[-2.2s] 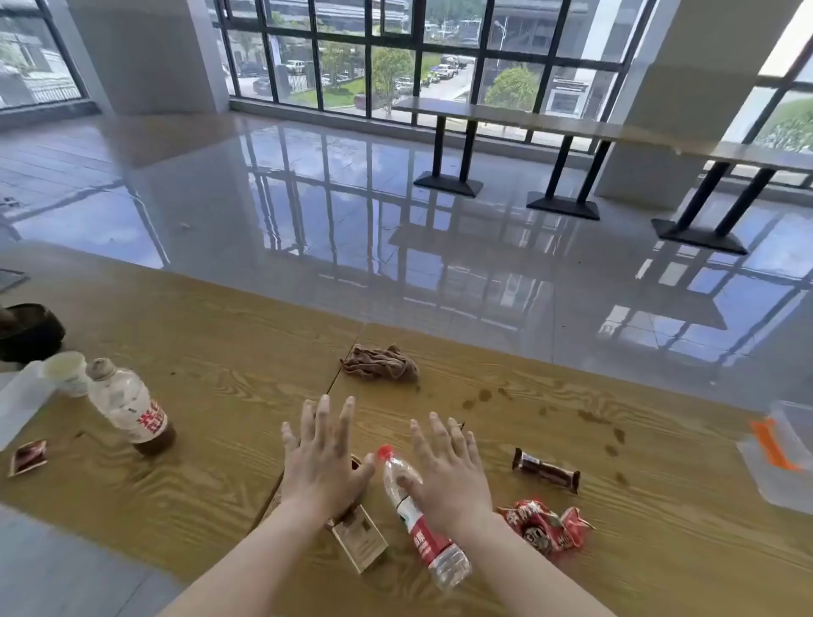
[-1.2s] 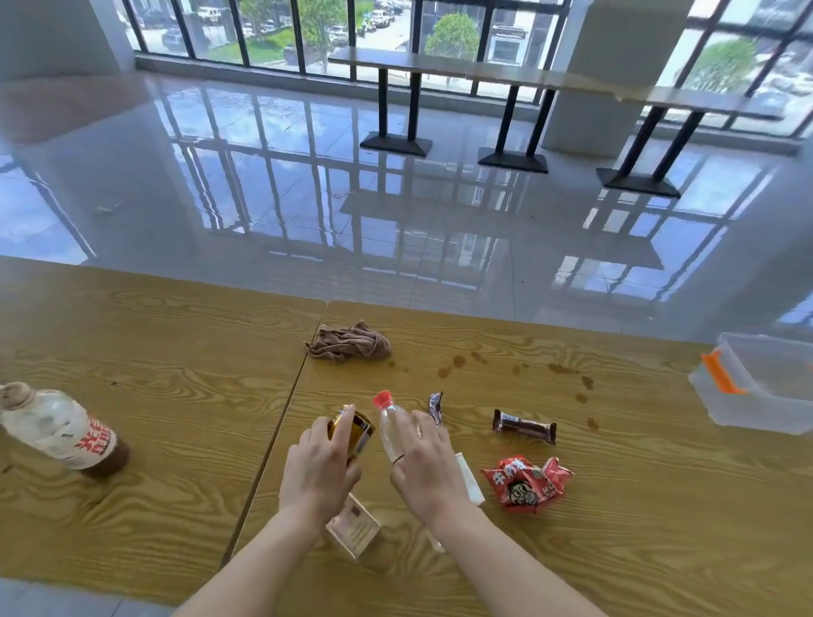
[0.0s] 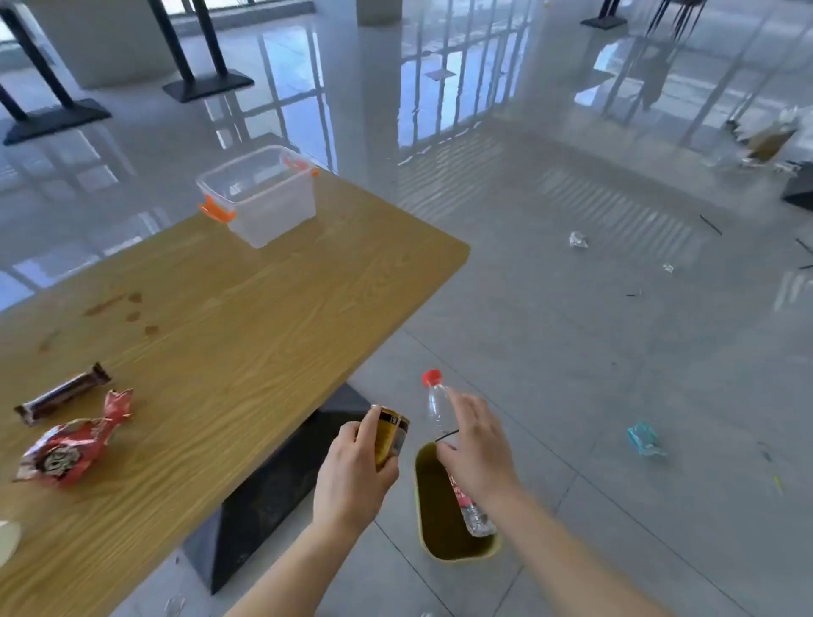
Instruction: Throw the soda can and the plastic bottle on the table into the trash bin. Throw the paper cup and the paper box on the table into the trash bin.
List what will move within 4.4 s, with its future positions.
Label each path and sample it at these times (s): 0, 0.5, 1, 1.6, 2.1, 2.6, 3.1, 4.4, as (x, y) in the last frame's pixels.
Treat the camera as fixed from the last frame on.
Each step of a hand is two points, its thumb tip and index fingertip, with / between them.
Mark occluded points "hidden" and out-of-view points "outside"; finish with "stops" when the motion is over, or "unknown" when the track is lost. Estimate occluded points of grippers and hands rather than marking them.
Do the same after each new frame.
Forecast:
gold soda can: (384, 436) (430, 480) (435, 486) (437, 513) (439, 535) stops
clear plastic bottle with red cap: (457, 458) (484, 500) (461, 513) (451, 511) (453, 519) stops
white paper cup: (5, 542) (5, 542) (5, 542) (5, 542) (5, 542) (5, 542) (5, 542) outside
left hand: (400, 454)/(375, 402) (447, 481)/(433, 453) (450, 485)/(441, 461) (450, 498)/(445, 490) (445, 484)/(442, 460) (437, 471)/(427, 438) (304, 500)/(277, 457) outside
right hand: (440, 444)/(446, 386) (475, 478)/(493, 442) (458, 484)/(474, 461) (458, 494)/(463, 481) (457, 484)/(466, 462) (452, 466)/(461, 435) (343, 464)/(347, 411) outside

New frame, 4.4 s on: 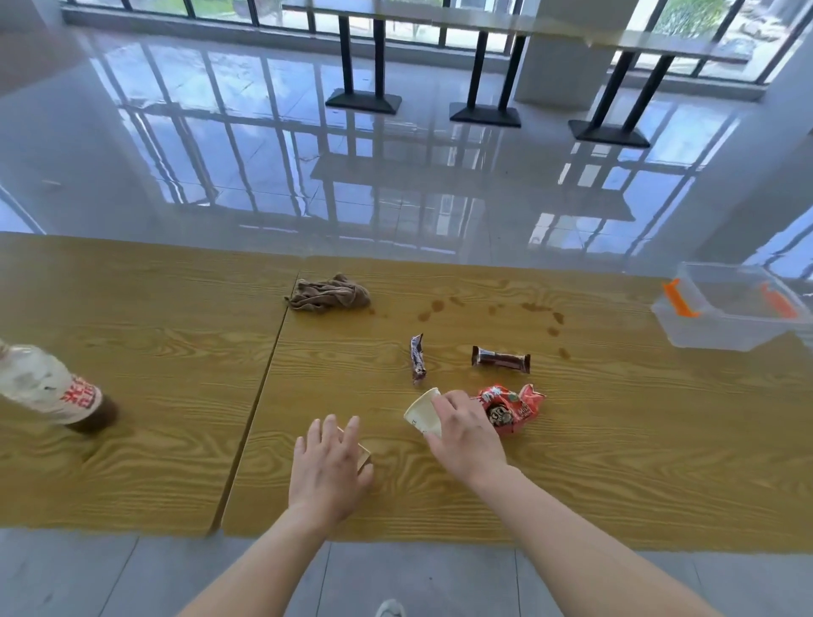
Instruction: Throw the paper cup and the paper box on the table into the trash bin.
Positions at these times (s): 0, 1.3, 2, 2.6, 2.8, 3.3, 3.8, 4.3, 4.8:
small beige paper box: (348, 453) (422, 415) (641, 540) outside outside outside outside outside outside
white paper cup: (431, 415) (480, 410) (737, 592) outside outside outside outside outside outside
left hand: (373, 463)/(353, 416) (425, 450)/(424, 404) (662, 595)/(671, 548) outside outside outside outside outside outside
right hand: (427, 429)/(433, 394) (477, 428)/(484, 383) outside/(792, 582) outside outside outside outside outside outside

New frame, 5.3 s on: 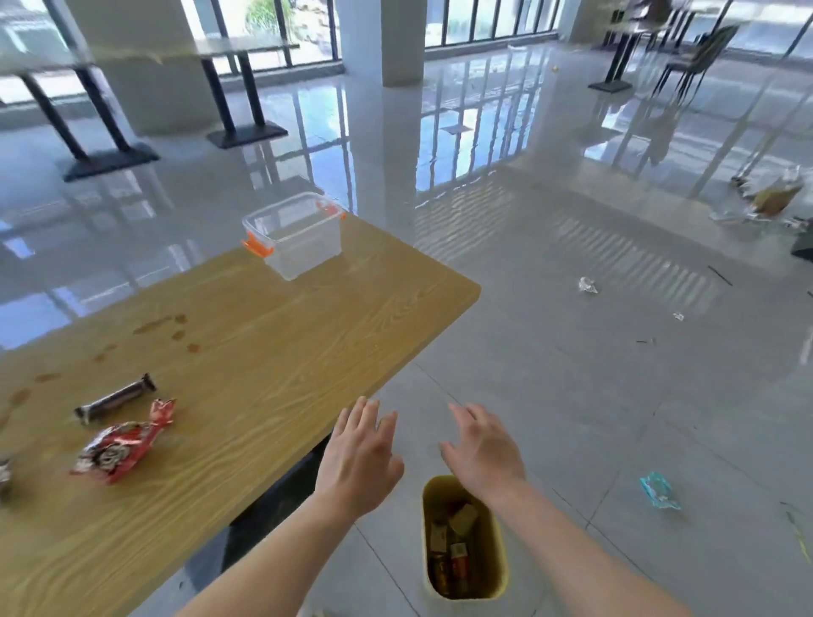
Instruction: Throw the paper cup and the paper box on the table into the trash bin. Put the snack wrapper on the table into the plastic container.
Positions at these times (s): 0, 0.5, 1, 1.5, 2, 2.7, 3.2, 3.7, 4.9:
clear plastic container with orange latches: (295, 234) (295, 234) (295, 234) (295, 234) (295, 234) (290, 230) (240, 237) (85, 305) outside
left hand: (400, 450)/(395, 404) (234, 465)/(218, 413) (81, 460)/(57, 420) (135, 367)/(116, 329) (244, 237)/(226, 223) (259, 232)/(242, 208) (202, 242)/(196, 229) (22, 329)/outside outside
right hand: (442, 438)/(450, 402) (284, 424)/(292, 383) (153, 406)/(161, 366) (186, 333)/(197, 303) (293, 220)/(294, 207) (325, 200)/(322, 200) (272, 198)/(269, 201) (122, 247)/(118, 250) outside

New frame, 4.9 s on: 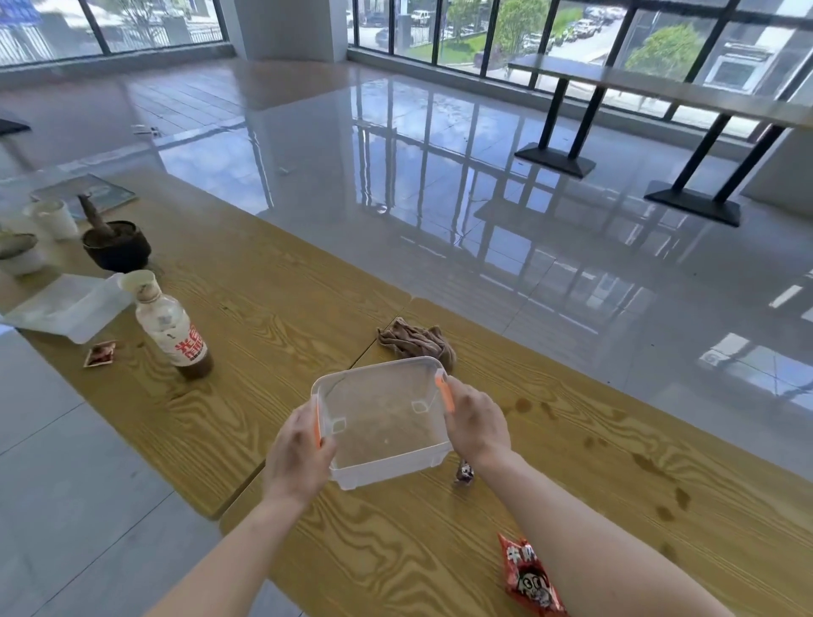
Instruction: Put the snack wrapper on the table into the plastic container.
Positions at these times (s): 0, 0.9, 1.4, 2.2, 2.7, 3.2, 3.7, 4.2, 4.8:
black and white patterned snack wrapper: (465, 471) (465, 471) (473, 441) (502, 454) (387, 402) (366, 418) (345, 414) stops
brown chocolate bar wrapper: (565, 505) (565, 505) (558, 499) (569, 449) (472, 396) (401, 404) (415, 426) stops
large red milk candy wrapper: (530, 576) (530, 576) (530, 576) (530, 576) (530, 576) (530, 576) (530, 576) (530, 576) (560, 580)
left hand: (329, 436)/(318, 398) (499, 496)/(499, 459) (474, 480)/(488, 469) (500, 469)/(518, 456) (376, 411)/(385, 390) (352, 431)/(368, 411) (381, 443)/(386, 417) (482, 516)/(488, 474) (543, 611)/(564, 538)
right hand: (453, 400)/(445, 390) (578, 490)/(577, 474) (566, 504)/(567, 499) (579, 458)/(584, 460) (484, 404)/(485, 397) (418, 406)/(419, 406) (425, 406)/(416, 397) (539, 468)/(526, 441) (586, 599)/(572, 571)

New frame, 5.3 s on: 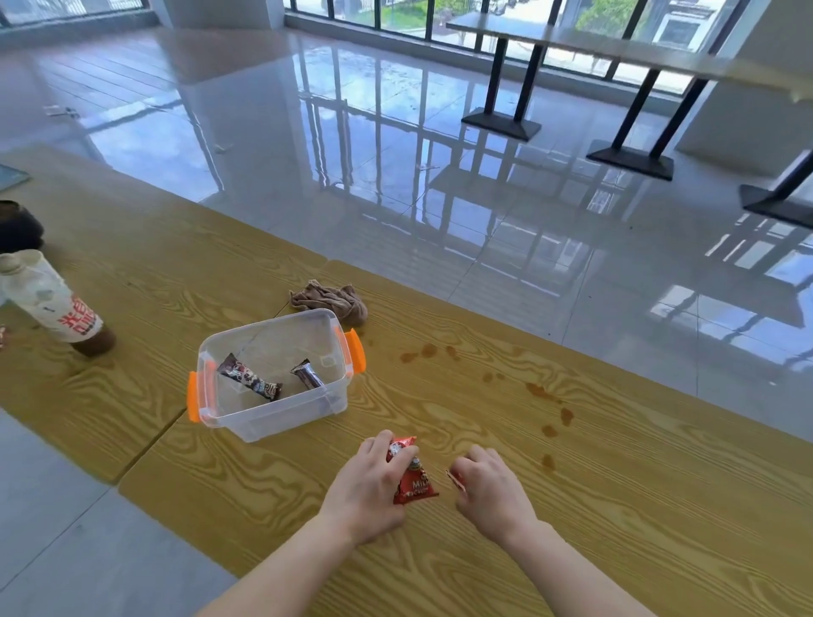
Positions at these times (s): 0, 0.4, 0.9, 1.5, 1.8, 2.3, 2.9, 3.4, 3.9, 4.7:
clear plastic container with orange latches: (274, 374) (274, 374) (274, 374) (274, 374) (274, 374) (280, 372) (301, 366) (384, 362) (509, 398) (727, 459)
large red milk candy wrapper: (406, 471) (372, 416) (253, 360) (234, 348) (235, 365) stops
small red candy wrapper: (456, 482) (425, 420) (331, 355) (302, 358) hidden hidden hidden hidden hidden hidden
left hand: (399, 505)/(412, 444) (372, 453)/(376, 385) (282, 391)/(275, 337) (272, 382)/(266, 343) (243, 377)/(246, 349) (210, 383)/(200, 345) (221, 359)/(221, 333) (313, 347)/(319, 317) (442, 362)/(456, 333) (717, 402)/(728, 391)
right hand: (459, 486)/(457, 484) (432, 425)/(424, 417) (322, 361)/(322, 348) (295, 365)/(295, 346) (316, 342)/(307, 326) (330, 354)/(333, 328) (367, 347)/(357, 334) (451, 360)/(448, 340) (602, 423)/(600, 411) outside

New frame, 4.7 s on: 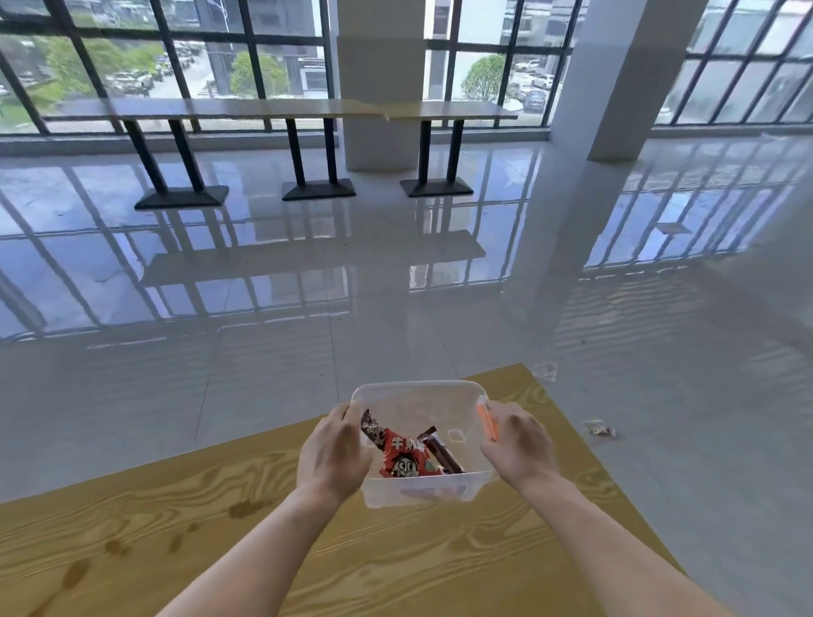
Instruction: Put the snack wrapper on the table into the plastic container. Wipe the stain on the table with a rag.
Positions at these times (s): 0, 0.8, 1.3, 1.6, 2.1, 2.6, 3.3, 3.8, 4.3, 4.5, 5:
clear plastic container with orange latches: (422, 441) (447, 407) stops
brown rag: outside outside outside outside outside outside outside outside outside outside (319, 588)
left hand: (352, 434)/(358, 416) (409, 408)/(400, 376) (401, 406)/(381, 367) (344, 431)/(316, 379) (96, 581)/(32, 526) outside outside outside outside outside outside
right hand: (491, 432)/(487, 420) (507, 381)/(499, 369) (480, 393)/(479, 375) (406, 416)/(406, 395) (191, 504)/(194, 457) outside outside outside outside outside outside/(309, 586)

